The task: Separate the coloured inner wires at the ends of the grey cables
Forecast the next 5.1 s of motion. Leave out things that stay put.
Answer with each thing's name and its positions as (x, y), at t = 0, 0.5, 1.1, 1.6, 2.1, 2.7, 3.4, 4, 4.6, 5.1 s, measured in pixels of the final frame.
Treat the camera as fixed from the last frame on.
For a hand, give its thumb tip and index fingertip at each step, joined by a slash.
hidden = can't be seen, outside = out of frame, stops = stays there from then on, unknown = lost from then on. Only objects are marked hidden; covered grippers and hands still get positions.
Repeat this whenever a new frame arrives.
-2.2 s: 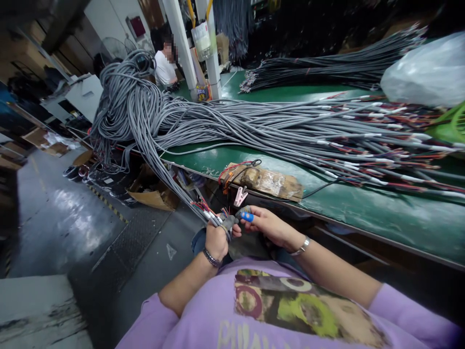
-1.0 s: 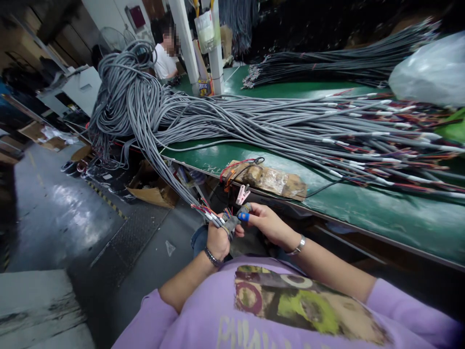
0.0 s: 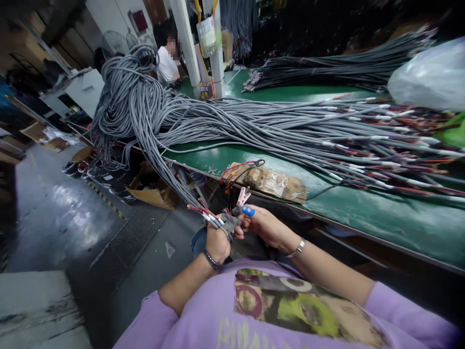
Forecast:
right hand: (242, 208)/(241, 215) (240, 216)/(244, 220) (239, 216)/(243, 220) (240, 214)/(245, 219) (247, 195)/(243, 204) (251, 187)/(242, 200) (253, 186)/(241, 197) (239, 215)/(240, 219) (243, 212)/(246, 216) (238, 217)/(242, 221)

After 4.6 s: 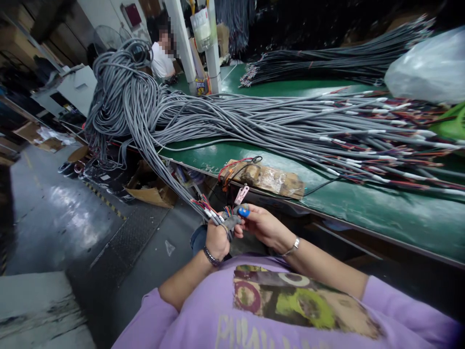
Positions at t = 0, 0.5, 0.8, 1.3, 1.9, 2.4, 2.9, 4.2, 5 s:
right hand: (240, 209)/(244, 213) (236, 215)/(240, 219) (244, 213)/(244, 211) (239, 220)/(243, 220) (241, 220)/(245, 221) (243, 220)/(247, 220) (242, 219)/(245, 220) (247, 223)/(248, 222) (242, 219)/(243, 219)

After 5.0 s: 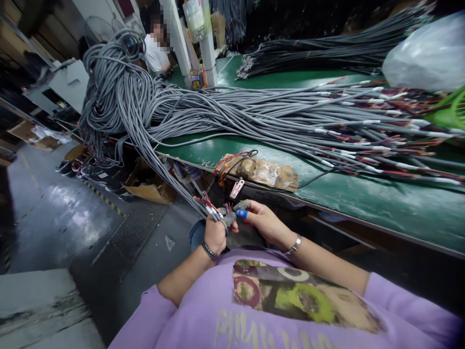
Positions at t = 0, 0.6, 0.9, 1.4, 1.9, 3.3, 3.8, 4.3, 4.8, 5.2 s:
right hand: (237, 212)/(238, 212) (239, 210)/(247, 217) (245, 212)/(244, 204) (243, 212)/(246, 209) (237, 214)/(242, 215) (238, 217)/(242, 216) (239, 214)/(242, 209) stops

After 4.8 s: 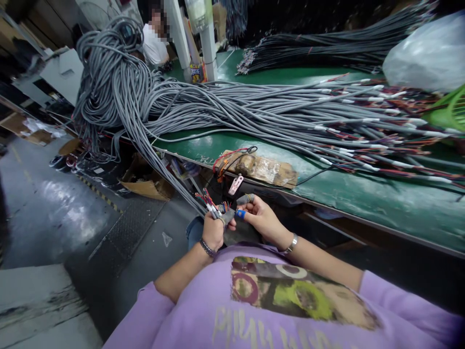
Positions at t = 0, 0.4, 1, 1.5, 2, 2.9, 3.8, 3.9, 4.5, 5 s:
bunch of grey cables with coloured wire ends: (213, 210) (213, 211) (215, 211) (213, 210) (217, 211) (214, 211) (213, 211) (210, 208) (213, 209) (204, 200)
left hand: (235, 210)/(232, 215) (235, 210)/(233, 215) (236, 211)/(232, 216) (235, 211)/(232, 219) (241, 214)/(234, 213) (236, 210)/(233, 217) (234, 208)/(231, 216) (231, 206)/(229, 216) (235, 211)/(232, 221) (227, 195)/(226, 203)
right hand: (236, 212)/(241, 204) (237, 212)/(240, 203) (236, 212)/(240, 205) (238, 210)/(241, 203) (238, 208)/(243, 203) (237, 211)/(237, 205) (241, 217)/(239, 202) (246, 212)/(244, 198) (239, 201)/(244, 206) (239, 176)/(235, 185)

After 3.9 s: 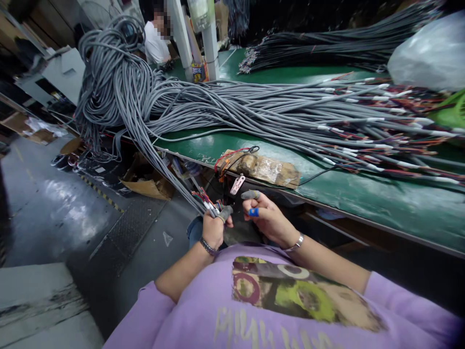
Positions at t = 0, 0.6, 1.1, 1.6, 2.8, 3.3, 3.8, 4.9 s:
bunch of grey cables with coloured wire ends: (211, 208) (214, 209) (205, 200) (208, 197) (208, 196) (203, 202) stops
left hand: (232, 206)/(230, 216) (237, 211)/(233, 221) (228, 195)/(228, 203) (232, 193)/(230, 202) (232, 194)/(231, 202) (227, 199)/(226, 207) (228, 203)/(229, 207) (221, 194)/(232, 196)
right hand: (248, 212)/(246, 198) (240, 201)/(245, 206) (240, 176)/(236, 185) (241, 177)/(235, 187) (240, 173)/(232, 182) (247, 186)/(238, 199) (235, 204)/(241, 211) (244, 179)/(237, 189)

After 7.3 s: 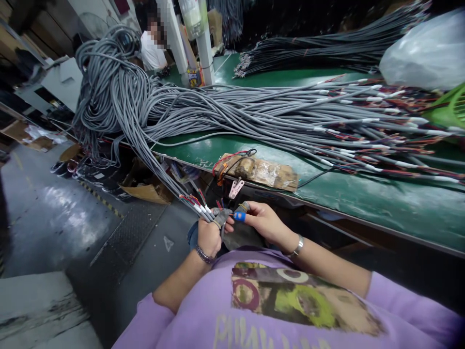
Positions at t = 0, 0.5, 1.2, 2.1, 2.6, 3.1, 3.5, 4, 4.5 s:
bunch of grey cables with coloured wire ends: (206, 214) (210, 213) (212, 213) (209, 214) (207, 215) (203, 208) (211, 199) (212, 200) (208, 202)
left hand: (229, 210)/(229, 217) (235, 215)/(231, 223) (236, 217)/(233, 225) (232, 213)/(231, 223) (230, 212)/(228, 221) (227, 208)/(224, 216) (234, 207)/(229, 212) stops
right hand: (235, 215)/(240, 218) (230, 212)/(228, 211) (228, 213)/(229, 214) (233, 211)/(236, 214) (232, 214)/(236, 214) (245, 192)/(241, 201) (241, 177)/(233, 189) (243, 178)/(234, 189) (240, 183)/(234, 192)

